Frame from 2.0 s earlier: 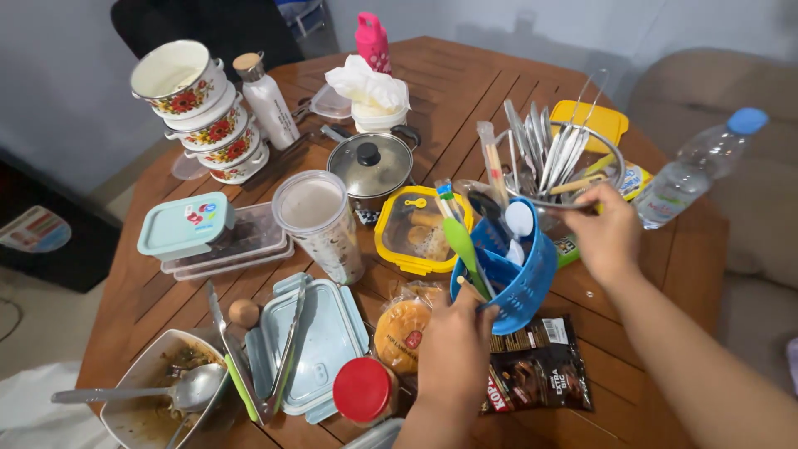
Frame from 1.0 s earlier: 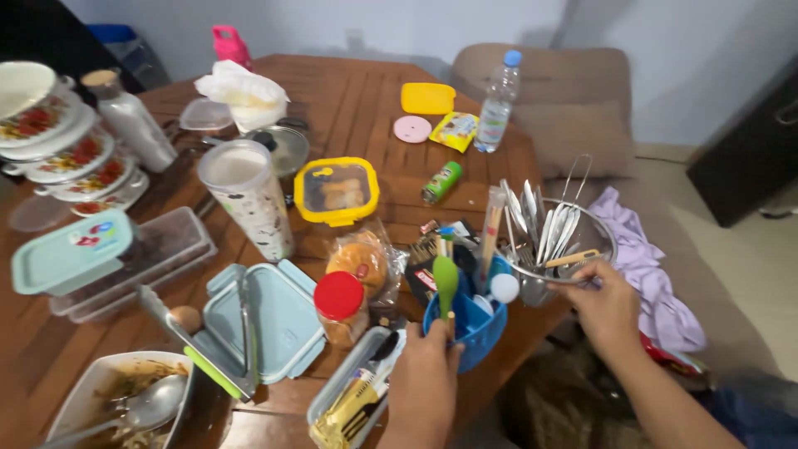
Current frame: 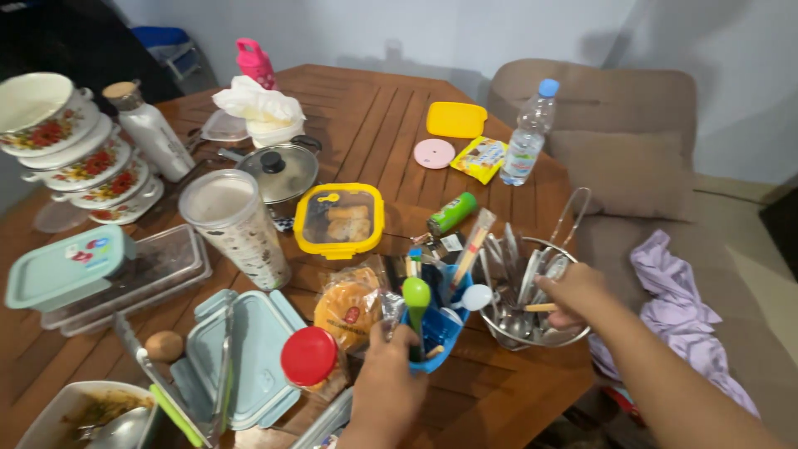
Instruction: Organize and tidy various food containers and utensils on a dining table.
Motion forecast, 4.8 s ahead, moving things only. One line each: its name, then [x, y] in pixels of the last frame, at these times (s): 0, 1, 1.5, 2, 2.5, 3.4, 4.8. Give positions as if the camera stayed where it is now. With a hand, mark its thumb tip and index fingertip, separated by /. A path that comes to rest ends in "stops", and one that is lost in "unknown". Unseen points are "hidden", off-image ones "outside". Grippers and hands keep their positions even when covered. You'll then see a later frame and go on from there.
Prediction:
left hand: [418, 370]/[412, 342] [462, 300]/[457, 254] [430, 327]/[427, 315] [419, 323]/[409, 303] [402, 325]/[393, 302] [416, 300]/[411, 272] [408, 325]/[402, 308]
right hand: [537, 282]/[550, 291] [496, 280]/[491, 267] [477, 286]/[462, 270] [467, 296]/[453, 281] [521, 288]/[534, 304] [464, 313]/[457, 300] [500, 247]/[497, 237]

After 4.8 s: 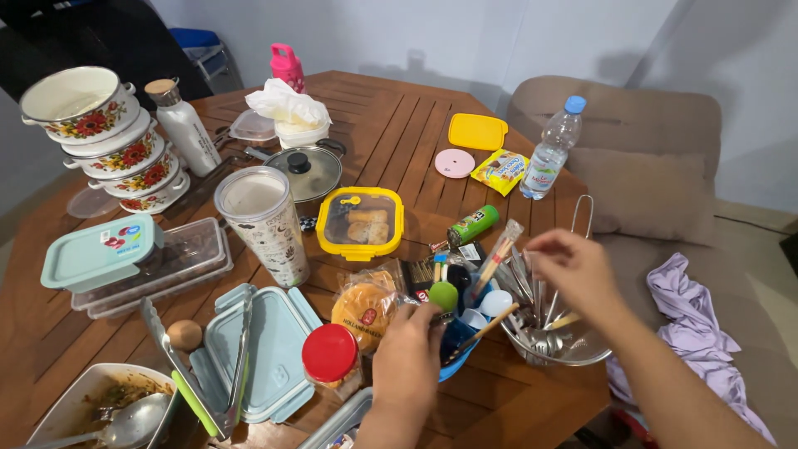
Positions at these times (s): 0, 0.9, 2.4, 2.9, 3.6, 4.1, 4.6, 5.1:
blue plastic utensil holder: [459, 331] [466, 330] [462, 356] [469, 328] [469, 323] [470, 326] [467, 333] [467, 332]
left hand: [443, 328]/[437, 311] [456, 326]/[446, 289] [460, 337]/[448, 310] [469, 338]/[456, 287] [458, 333]/[452, 287] [474, 329]/[458, 313] [452, 310]/[448, 316] [446, 319]/[432, 307]
right hand: [532, 258]/[529, 248] [560, 266]/[561, 261] [443, 325]/[421, 299] [557, 373]/[538, 337] [521, 297]/[520, 286] [491, 314]/[497, 306] [595, 210]/[587, 207] [490, 284]/[481, 271]

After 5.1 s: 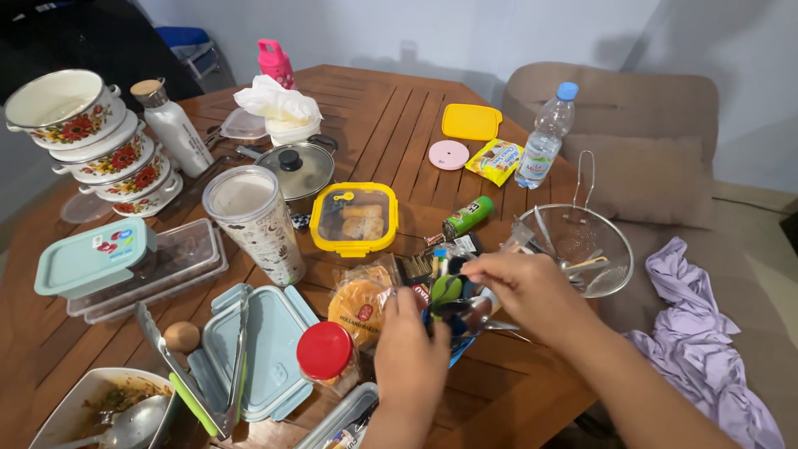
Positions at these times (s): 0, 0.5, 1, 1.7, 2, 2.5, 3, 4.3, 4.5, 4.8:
blue plastic utensil holder: [456, 329] [459, 329] [460, 318] [460, 323] [453, 311] [453, 311] [453, 311] [440, 330] [447, 333] [469, 338]
bunch of metal spoons and forks: [549, 247] [548, 240] [548, 236] [571, 206] [549, 215] [454, 263] [464, 259] [445, 321] [453, 317] [485, 325]
left hand: [436, 318]/[421, 305] [444, 322]/[419, 311] [435, 308]/[422, 276] [436, 308]/[429, 274] [457, 306]/[442, 269] [466, 333]/[461, 315] [498, 336]/[462, 302] [438, 369]/[434, 341] [443, 360]/[431, 316] [480, 378]/[471, 286]
right hand: [477, 280]/[468, 268] [526, 236]/[511, 222] [538, 261]/[533, 235] [567, 193]/[578, 199] [551, 193]/[546, 211] [447, 271]/[446, 272] [463, 285]/[453, 292] [477, 345]/[460, 315] [468, 326]/[450, 283] [562, 263]/[558, 246]

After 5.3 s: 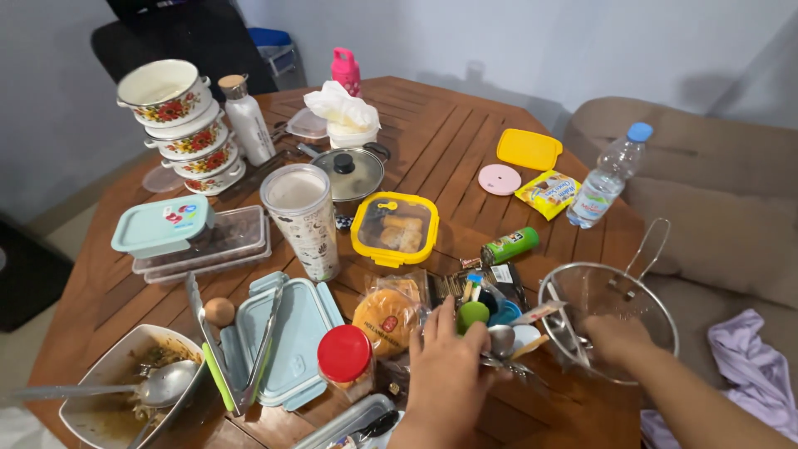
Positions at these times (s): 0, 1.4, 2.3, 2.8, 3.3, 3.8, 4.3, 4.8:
blue plastic utensil holder: [491, 332] [479, 355] [467, 354] [467, 354] [467, 354] [467, 354] [467, 354] [472, 359]
left hand: [507, 377]/[484, 345] [465, 343]/[466, 316] [461, 436]/[466, 436] [455, 427]/[444, 421] [451, 432]/[445, 434] [413, 402]/[415, 396] [425, 327]/[414, 323] [445, 361]/[440, 326]
right hand: [589, 356]/[581, 341] [513, 299]/[519, 278] [557, 341]/[571, 335] [579, 325]/[579, 317] [555, 263]/[553, 266] [556, 326]/[538, 319] [518, 320]/[507, 299] [556, 340]/[563, 344]

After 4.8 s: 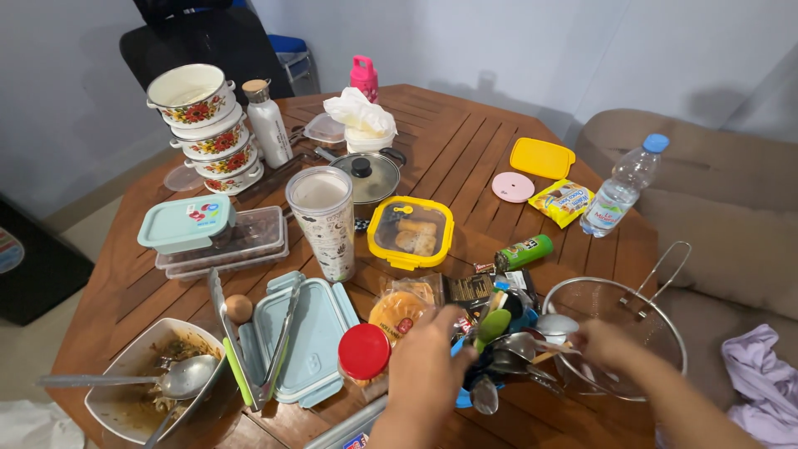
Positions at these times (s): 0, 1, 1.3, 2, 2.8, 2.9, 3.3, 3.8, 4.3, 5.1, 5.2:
blue plastic utensil holder: [486, 359] [493, 354] [494, 352] [495, 357] [486, 356] [484, 355] [481, 354] [481, 356] [478, 359] [501, 337] [499, 322]
metal mesh strainer basket: [612, 337] [612, 337] [612, 337] [612, 337] [612, 337] [612, 337] [612, 337] [612, 337] [612, 337] [620, 303] [620, 309]
bunch of metal spoons and forks: [514, 354] [514, 354] [514, 354] [514, 354] [514, 354] [514, 354] [514, 354] [514, 354] [514, 354] [527, 317] [516, 290]
left hand: [468, 353]/[463, 319] [476, 360]/[484, 318] [478, 360]/[486, 322] [480, 365]/[485, 324] [455, 366]/[453, 331] [456, 369]/[452, 343] [462, 373]/[453, 355] [465, 376]/[453, 356] [463, 383]/[460, 361] [477, 347]/[493, 347] [476, 339]/[490, 337]
right hand: [570, 342]/[577, 346] [604, 315]/[598, 310] [585, 353]/[579, 348] [561, 287]/[556, 289] [575, 343]/[565, 321] [569, 347]/[563, 321] [588, 345]/[591, 341] [507, 289]/[512, 281] [548, 298]/[553, 281] [570, 337]/[573, 321] [564, 330]/[563, 313]

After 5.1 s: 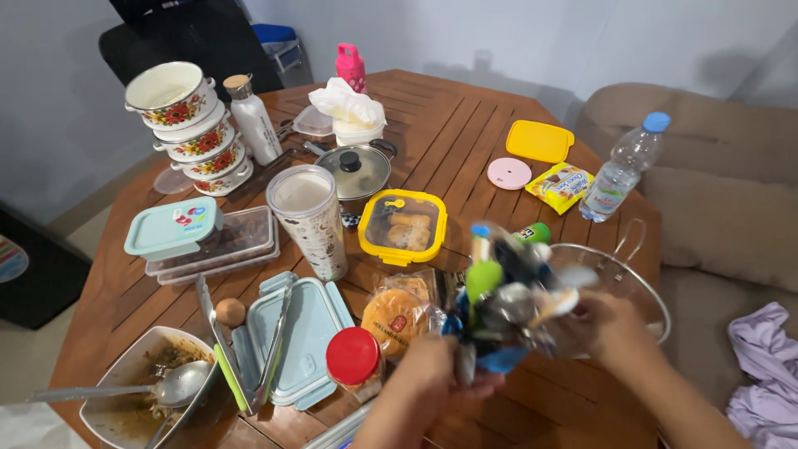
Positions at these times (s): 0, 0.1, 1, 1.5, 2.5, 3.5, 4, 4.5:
blue plastic utensil holder: [491, 329] [489, 314] [493, 231] [482, 218] [472, 219] [466, 225] stops
metal mesh strainer basket: [603, 297] [601, 304] [554, 314] [533, 294] [544, 295] [573, 316] [520, 255] [449, 318]
bunch of metal spoons and forks: [511, 312] [500, 284] [505, 200] [481, 183] [490, 188] stops
small black wrapper scrap: hidden hidden hidden hidden hidden [465, 277] [435, 256] [381, 338]
left hand: [462, 344]/[479, 342] [461, 335]/[476, 333] [487, 237]/[498, 239] [478, 217]/[491, 218] [477, 218]/[485, 220] [468, 302]/[474, 291] [445, 267]/[441, 259] [377, 331]/[381, 321]
right hand: [560, 328]/[563, 312] [552, 322]/[553, 305] [499, 367]/[493, 330] [475, 351]/[467, 305] [501, 355]/[492, 331] [549, 338]/[529, 311] [522, 242]/[520, 230] [473, 306]/[478, 255]

